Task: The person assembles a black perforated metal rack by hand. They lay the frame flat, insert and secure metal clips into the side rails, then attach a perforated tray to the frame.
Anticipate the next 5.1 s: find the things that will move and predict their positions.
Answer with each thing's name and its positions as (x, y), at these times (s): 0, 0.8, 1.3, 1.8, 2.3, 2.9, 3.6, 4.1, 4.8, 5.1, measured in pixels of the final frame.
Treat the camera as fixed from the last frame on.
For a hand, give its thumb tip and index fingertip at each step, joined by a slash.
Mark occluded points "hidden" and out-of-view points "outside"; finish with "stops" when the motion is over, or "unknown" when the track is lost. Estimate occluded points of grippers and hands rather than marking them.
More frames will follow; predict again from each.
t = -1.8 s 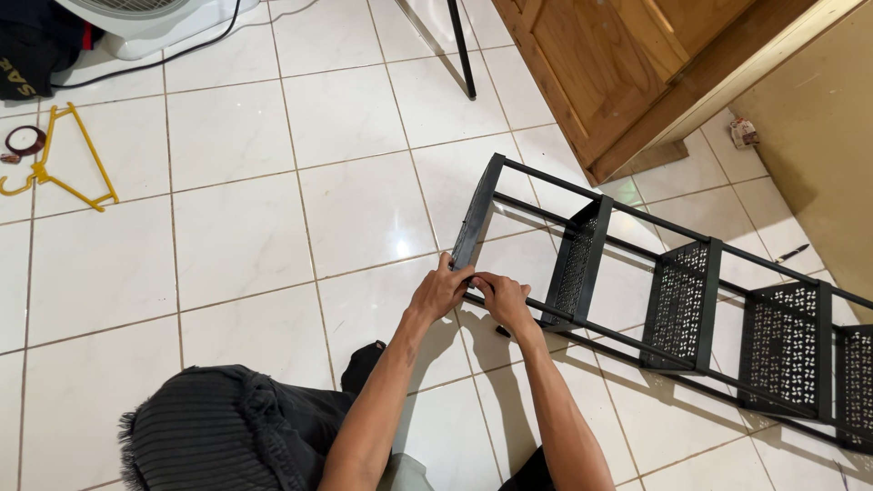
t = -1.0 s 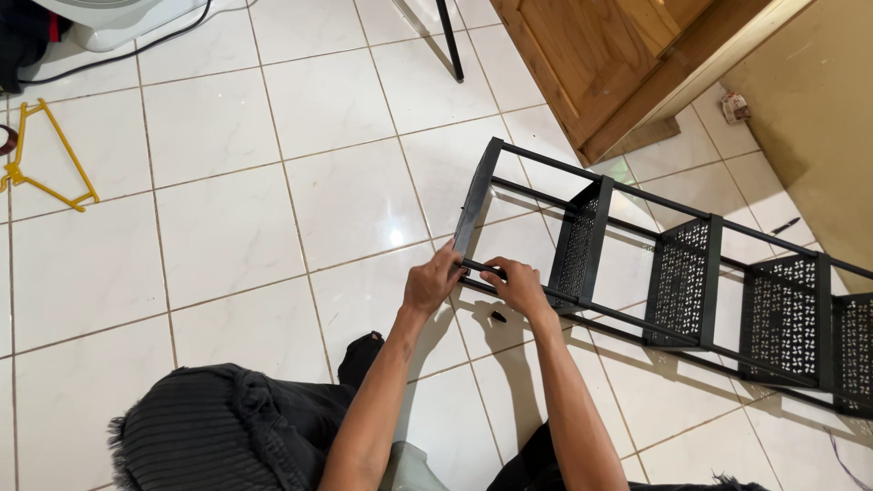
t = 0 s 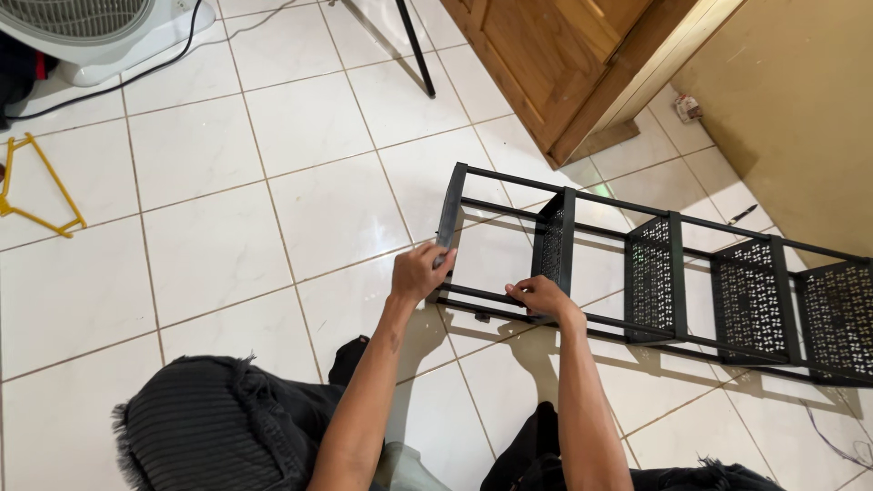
black multi-tier rack frame: (655, 277) (651, 277) (655, 276) (654, 276) (669, 267) (665, 243) (666, 259) (667, 269) stops
black perforated tray: (449, 222) (449, 225) (455, 218) (455, 212) (457, 217) (455, 216) (459, 213) (460, 209) (464, 201) (463, 200)
left hand: (453, 253)/(444, 255) (453, 260)/(438, 244) (448, 283)/(433, 245) (448, 275)/(436, 244) (468, 244)/(450, 241) (473, 212)/(455, 205) (478, 239)/(452, 200) (480, 232)/(461, 207) (477, 228)/(458, 239) (473, 227)/(458, 229)
right hand: (505, 287)/(514, 296) (464, 286)/(476, 295) (468, 276)/(480, 283) (472, 270)/(491, 262) (475, 259)/(480, 254) (476, 274)/(488, 270) (478, 253)/(491, 249) (482, 248)/(494, 246) (481, 237)/(483, 230) (473, 240)/(477, 228)

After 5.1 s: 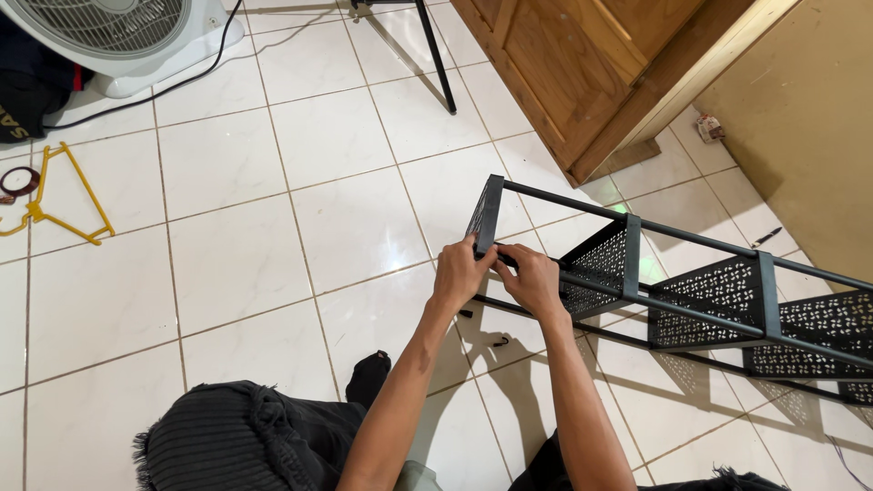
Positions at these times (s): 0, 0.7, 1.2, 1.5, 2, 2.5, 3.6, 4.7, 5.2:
black multi-tier rack frame: (698, 296) (697, 296) (709, 307) (716, 305) (726, 303) (732, 304) (724, 322) (709, 320) (713, 323)
black perforated tray: (484, 221) (483, 226) (484, 232) (482, 228) (483, 224) (487, 216) (479, 241) (470, 268) (465, 281)
left hand: (495, 248)/(479, 249) (492, 257)/(471, 234) (478, 287)/(468, 250) (488, 262)/(465, 225) (532, 274)/(532, 257) (507, 260)/(515, 252) (494, 247)/(485, 208) (482, 253)/(469, 208) (483, 242)/(477, 223)
right hand: (494, 261)/(499, 249) (492, 263)/(498, 252) (543, 288)/(561, 261) (620, 263)/(636, 249) (614, 259)/(636, 243) (610, 283)/(631, 255) (608, 343)/(599, 310) (617, 289)/(635, 243) (597, 274)/(622, 278)

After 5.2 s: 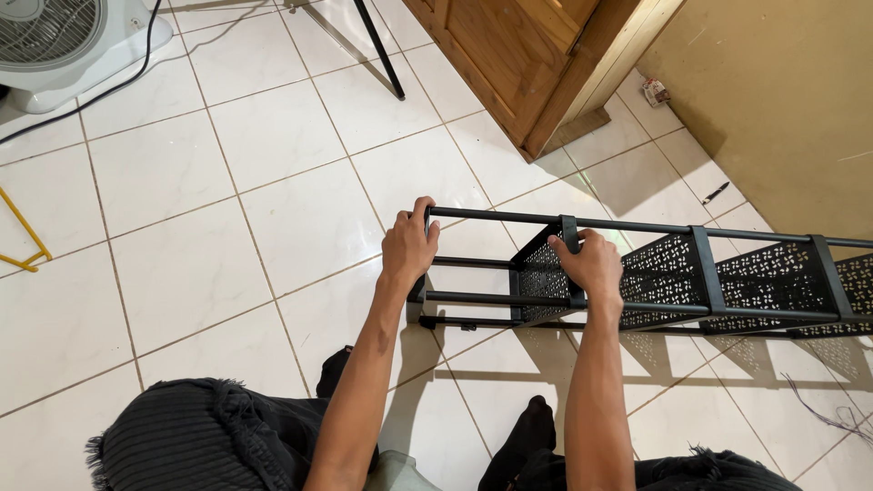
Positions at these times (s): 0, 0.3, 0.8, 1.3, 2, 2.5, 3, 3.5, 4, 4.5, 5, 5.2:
black multi-tier rack frame: (660, 278) (658, 275) (650, 256) (644, 274) (626, 272) (632, 277) (626, 280) (625, 282) (626, 281) (640, 262) (667, 254) (677, 266)
black perforated tray: (421, 262) (417, 259) (410, 210) (421, 204) (426, 202) (429, 207) (422, 215) (413, 230) (413, 235) (418, 196) (440, 190) (454, 194)
left hand: (435, 221)/(428, 203) (441, 206)/(432, 201) (428, 205)/(422, 192) (427, 243)/(423, 231) (410, 266)/(419, 252) (432, 245)/(411, 228) (419, 255)/(399, 234) (425, 234)/(402, 216) (428, 220)/(407, 210) (426, 202)/(412, 181) (450, 228)/(432, 206) (461, 238)/(444, 212)
right hand: (552, 242)/(576, 244) (563, 239)/(574, 241) (542, 234)/(558, 240) (523, 286)/(536, 236) (506, 301)/(520, 257) (534, 267)/(551, 246) (527, 275)/(547, 255) (523, 261)/(544, 249) (525, 241)/(541, 229) (534, 226)/(557, 211) (563, 246)/(589, 232) (571, 244)/(588, 253)

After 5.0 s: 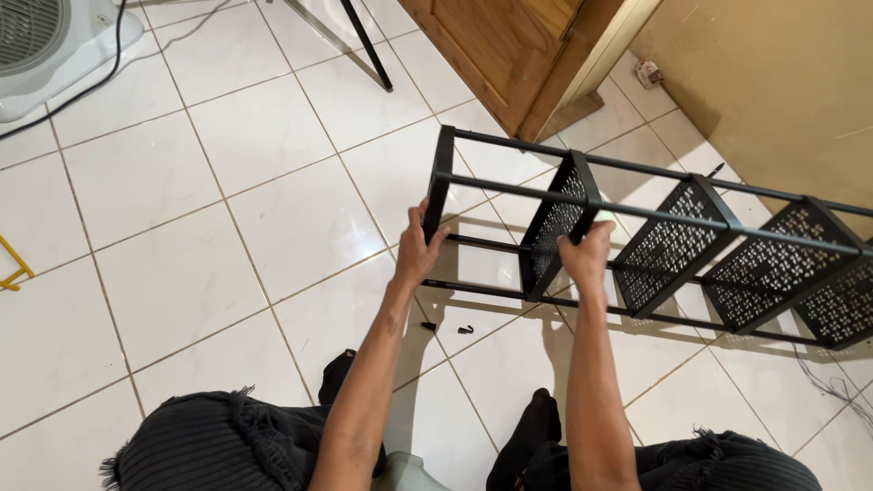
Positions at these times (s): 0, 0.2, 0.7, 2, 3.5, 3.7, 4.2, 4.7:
black multi-tier rack frame: (668, 245) (679, 258) (697, 279) (697, 285) (698, 285) (694, 286) (678, 286) (673, 281)
black perforated tray: (436, 188) (451, 192) (472, 206) (472, 208) (461, 238) (450, 248) (443, 258) (442, 256)
left hand: (448, 226)/(429, 205) (460, 236)/(441, 211) (481, 249)/(456, 230) (476, 230)/(481, 221) (491, 188)/(502, 180) (497, 192)/(492, 194) (477, 201)/(475, 199) (472, 202)/(482, 195)
right hand: (562, 240)/(588, 225) (571, 239)/(588, 247) (531, 233)/(545, 224) (481, 241)/(485, 232) (605, 254)/(627, 217) (594, 248)/(619, 220) (571, 229)/(580, 205) (567, 240)/(583, 202)

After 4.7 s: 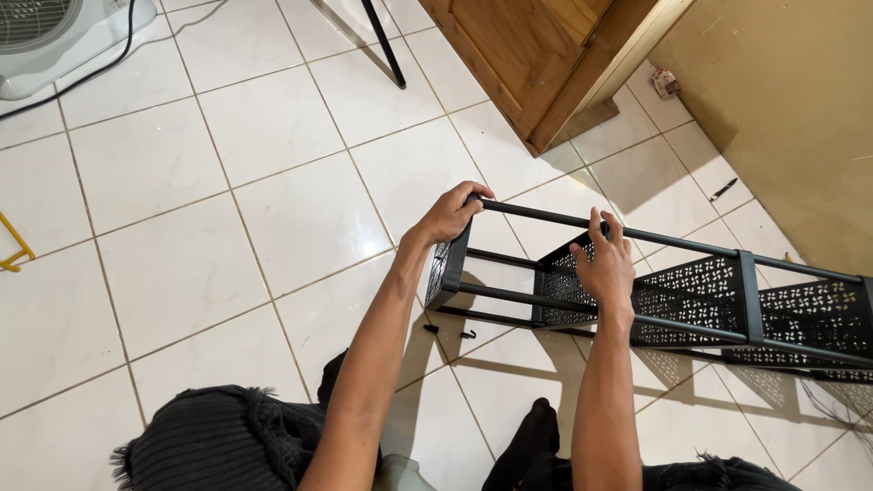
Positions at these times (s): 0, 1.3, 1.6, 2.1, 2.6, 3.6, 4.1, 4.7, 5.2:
black multi-tier rack frame: (682, 297) (686, 297) (689, 295) (683, 298) (682, 302) (699, 316) (695, 301) (654, 281) (654, 281)
black perforated tray: (447, 259) (448, 261) (448, 259) (442, 260) (447, 272) (438, 256) (419, 244) (386, 242) (396, 240)
left hand: (479, 206)/(490, 199) (495, 207)/(496, 204) (500, 209)/(500, 203) (483, 213)/(485, 205) (480, 217)/(469, 199) (433, 253)/(415, 236) (389, 253)/(375, 239) (366, 261)/(340, 252) (373, 283)/(373, 291)
right hand: (575, 248)/(593, 211) (551, 220)/(551, 207) (552, 219)/(551, 210) (553, 220)/(552, 212) (540, 230)/(551, 210) (506, 299)/(503, 281) (520, 242)/(517, 231) (408, 282)/(412, 287) (400, 283)/(397, 299)

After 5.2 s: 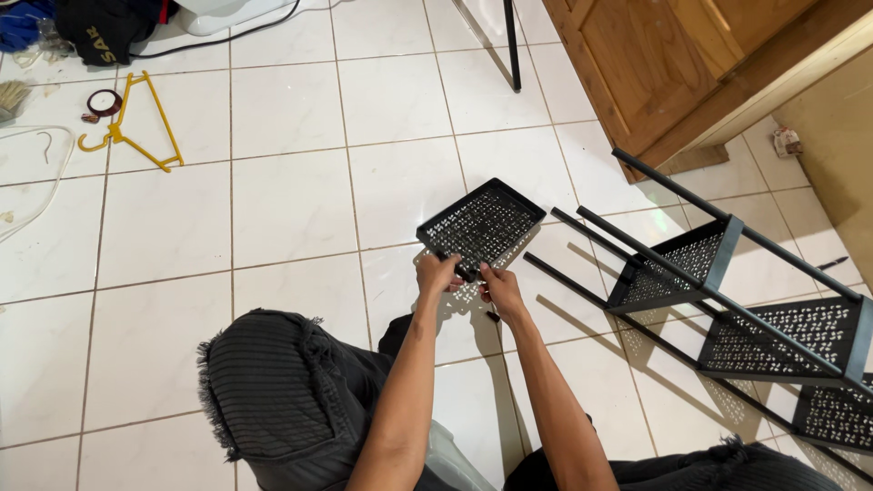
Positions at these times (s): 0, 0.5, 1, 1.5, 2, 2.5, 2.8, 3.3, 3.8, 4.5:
black perforated tray: (482, 225) (467, 225) (457, 222) (459, 223) (459, 223) (459, 223) (459, 223) (455, 224) (454, 221) (476, 220)
small black hook clip: (526, 332) (526, 332) (526, 332) (523, 330) (517, 290) (471, 271) hidden hidden hidden hidden
small black plug clip: (492, 316) (492, 316) (492, 316) (492, 313) (510, 286) (464, 261) hidden hidden hidden hidden
left hand: (459, 255)/(455, 263) (455, 254)/(449, 265) (474, 273)/(474, 266) (490, 313)/(492, 313) (511, 284)/(510, 280) (460, 254)/(462, 250) (428, 262)/(435, 252) (421, 273)/(427, 265) (436, 271)/(443, 260) (557, 233)/(569, 216)
right hand: (481, 262)/(474, 277) (481, 271)/(483, 259) (505, 288)/(498, 277) (528, 341)/(529, 330) (516, 292)/(519, 293) (472, 268)/(467, 260) (451, 275)/(444, 262) (470, 273)/(465, 263) (470, 270)/(472, 251) (568, 248)/(564, 239)

